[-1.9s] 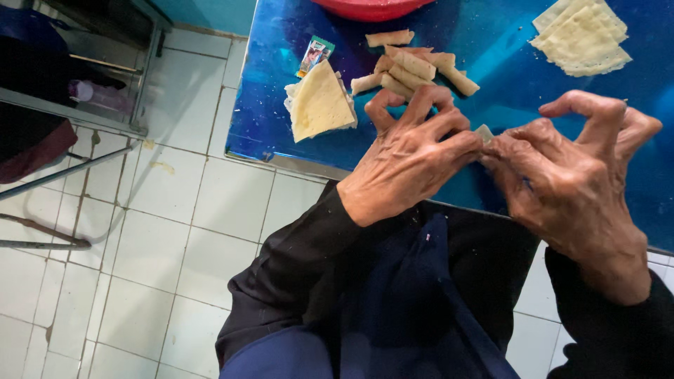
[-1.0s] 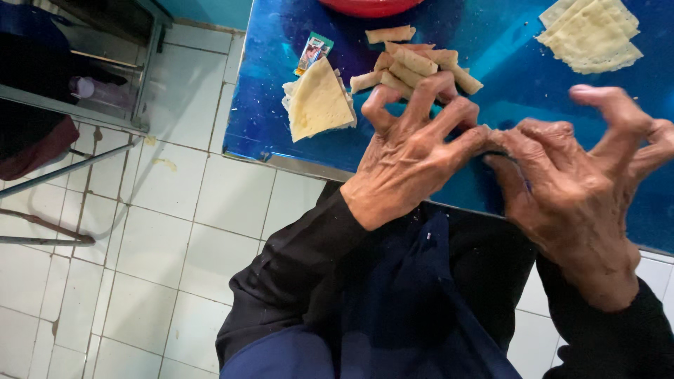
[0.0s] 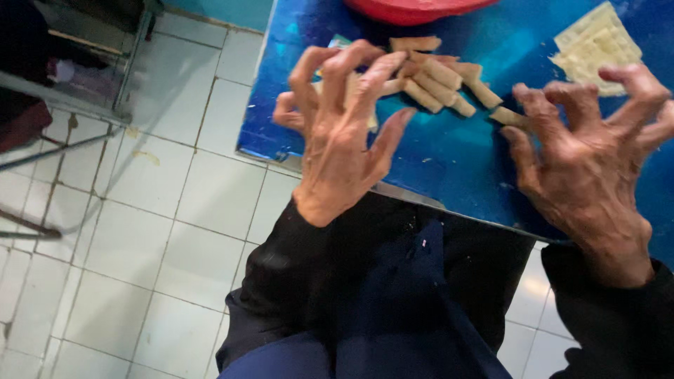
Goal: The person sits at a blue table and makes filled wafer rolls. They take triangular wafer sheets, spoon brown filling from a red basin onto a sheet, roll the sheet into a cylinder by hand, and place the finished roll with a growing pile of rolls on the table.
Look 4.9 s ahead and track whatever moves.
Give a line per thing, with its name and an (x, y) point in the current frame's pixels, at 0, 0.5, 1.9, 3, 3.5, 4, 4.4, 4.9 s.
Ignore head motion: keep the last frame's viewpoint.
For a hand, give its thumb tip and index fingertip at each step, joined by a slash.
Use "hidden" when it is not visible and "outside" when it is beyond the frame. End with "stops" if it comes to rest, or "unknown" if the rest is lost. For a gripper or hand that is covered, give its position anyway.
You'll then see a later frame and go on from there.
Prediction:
filled wafer roll: (511, 119) (481, 38) (468, 31) stops
triangular wafer sheet: (598, 57) (598, 57) (646, 19) (520, 171) stops
left hand: (409, 109)/(395, 62) (402, 111)/(411, 59) (543, 130)/(549, 66) (479, 188)/(485, 170) (488, 199)/(487, 167) (491, 200)/(496, 165) (492, 195)/(497, 159) (487, 192)/(489, 160)
right hand: (526, 147)/(536, 115) (507, 77)/(506, 55) outside/(667, 7) (554, 166)/(555, 161) outside outside outside outside

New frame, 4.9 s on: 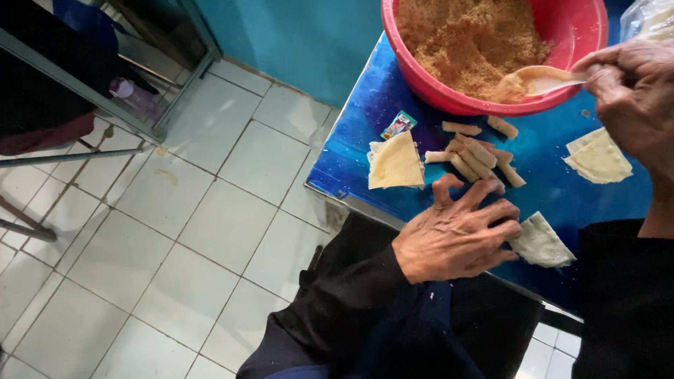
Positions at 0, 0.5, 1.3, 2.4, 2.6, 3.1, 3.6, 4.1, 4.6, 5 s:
pale plastic spoon: (554, 80) (579, 81) (577, 247) (577, 244) (656, 173) (477, 87) (557, 70) (565, 79) (589, 247) (578, 249)
right hand: (596, 63)/(580, 66) (624, 86)/(594, 77) (618, 256)/(614, 256) (622, 276)/(618, 268) (649, 215)/(644, 207) (505, 65)/(505, 69) (611, 66)/(591, 78) (621, 97)/(601, 96) (633, 261)/(622, 260) (614, 269)/(610, 270)

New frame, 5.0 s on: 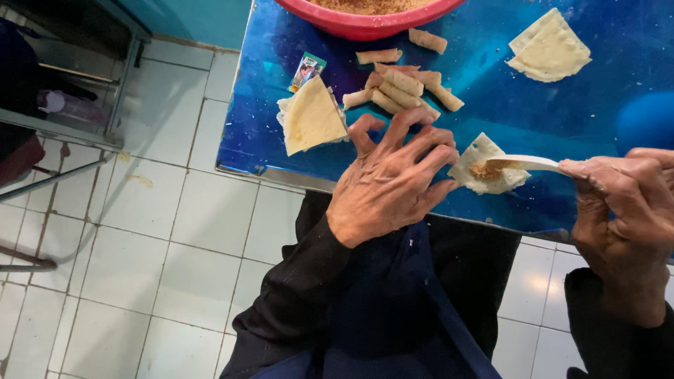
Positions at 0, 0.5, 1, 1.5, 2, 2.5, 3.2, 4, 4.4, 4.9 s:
triangular wafer sheet: (488, 167) (488, 167) (488, 167) (486, 167) (483, 166) (485, 167) (487, 166) (489, 155) (486, 153) (479, 152)
pale plastic spoon: (529, 163) (567, 144) outside stops
left hand: (452, 189)/(446, 159) (452, 189)/(446, 159) (452, 187)/(449, 150) (445, 184)/(440, 175) (445, 174)/(446, 167) (464, 175)/(473, 161) (469, 182)/(470, 177) (475, 163)/(484, 148) (473, 166)/(477, 152) (467, 162)/(482, 139)
right hand: (575, 172)/(571, 175) (616, 160)/(600, 157) (447, 7)/outside (526, 182)/(540, 171) (515, 178)/(528, 177) (500, 189)/(507, 171) (496, 192)/(500, 170) (495, 164)/(498, 148) (490, 156)/(491, 146) (484, 169)/(490, 149)

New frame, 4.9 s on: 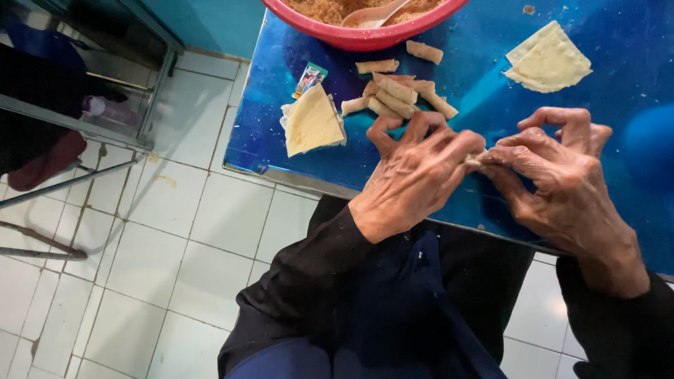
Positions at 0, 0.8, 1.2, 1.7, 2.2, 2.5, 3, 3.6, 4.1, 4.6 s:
triangular wafer sheet: (475, 160) (492, 154) (488, 146) (484, 125) (477, 86) (408, 69) stops
left hand: (465, 170)/(479, 148) (461, 159)/(475, 150) (458, 158)/(474, 141) (373, 114)/(357, 74) (376, 127)/(363, 81) (376, 124)/(366, 76) (384, 138)/(377, 85) (483, 113)/(526, 77) (504, 116)/(517, 69) (503, 115)/(507, 68)
right hand: (485, 178)/(490, 158) (489, 167)/(499, 152) (499, 161)/(497, 141) (486, 158)/(506, 108) (492, 103)/(490, 81) (495, 69)/(499, 49) (574, 97)/(581, 82) (563, 64)/(568, 59) (561, 60)/(561, 63) (559, 69)/(562, 64)

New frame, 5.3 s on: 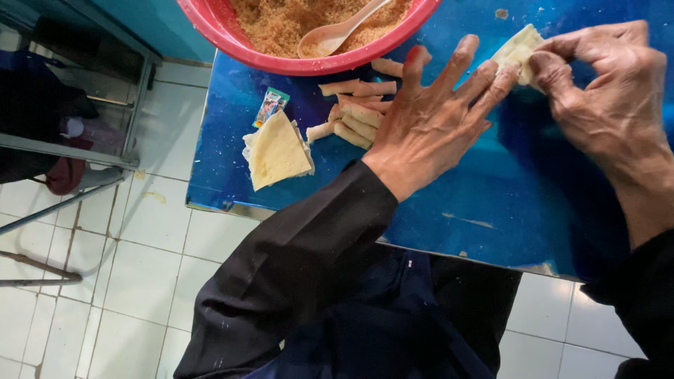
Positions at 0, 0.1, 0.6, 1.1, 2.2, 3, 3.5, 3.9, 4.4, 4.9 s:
triangular wafer sheet: (522, 56) (525, 58) (571, 41) (599, 61) (453, 203) (460, 202) (458, 202) (459, 204) (456, 204) (452, 204)
pale plastic spoon: (343, 29) (343, 29) (343, 29) (343, 29) (343, 29) (374, 30) outside outside outside outside
left hand: (482, 119)/(510, 67) (484, 121)/(503, 69) (482, 122)/(491, 76) (482, 124)/(487, 84) (405, 210)/(425, 200) (420, 217)/(439, 196) (421, 214)/(440, 195) (425, 216)/(441, 195) (423, 219)/(439, 196) (410, 215)/(425, 201)
right hand: (553, 75)/(546, 65) (559, 75)/(553, 63) (612, 23)/(599, 31) (633, 56)/(627, 66) (482, 132)/(489, 115) (415, 29)/outside outside outside outside outside

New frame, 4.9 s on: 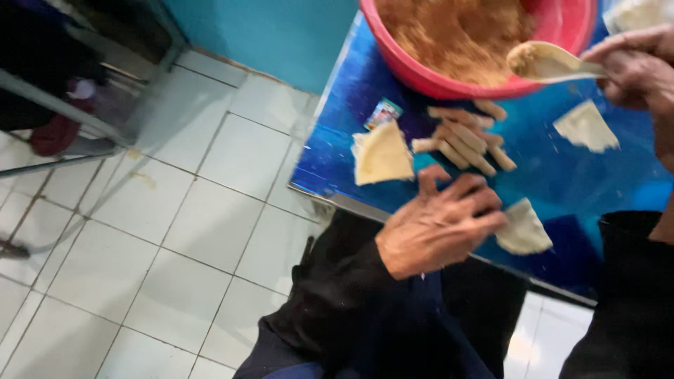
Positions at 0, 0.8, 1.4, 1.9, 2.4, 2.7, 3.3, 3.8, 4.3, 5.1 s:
pale plastic spoon: (558, 65) (552, 236) (546, 237) (599, 205) (467, 72) stops
left hand: (475, 234)/(497, 224) (485, 235)/(496, 228) (486, 238)/(501, 226) (496, 239)/(503, 220) (495, 239)/(505, 208) (489, 238)/(510, 222) (490, 234)/(502, 229) (498, 235)/(515, 221) (491, 247)/(506, 232) (507, 231)/(515, 219)
right hand: (606, 75)/(577, 64) (584, 245)/(582, 237) (597, 271)/(591, 260) (631, 229)/(629, 222) (501, 79)/(502, 67) (569, 231)/(573, 224) (538, 247)/(550, 242) (525, 249)/(536, 233) (525, 249)/(529, 238) (524, 240)/(535, 229)

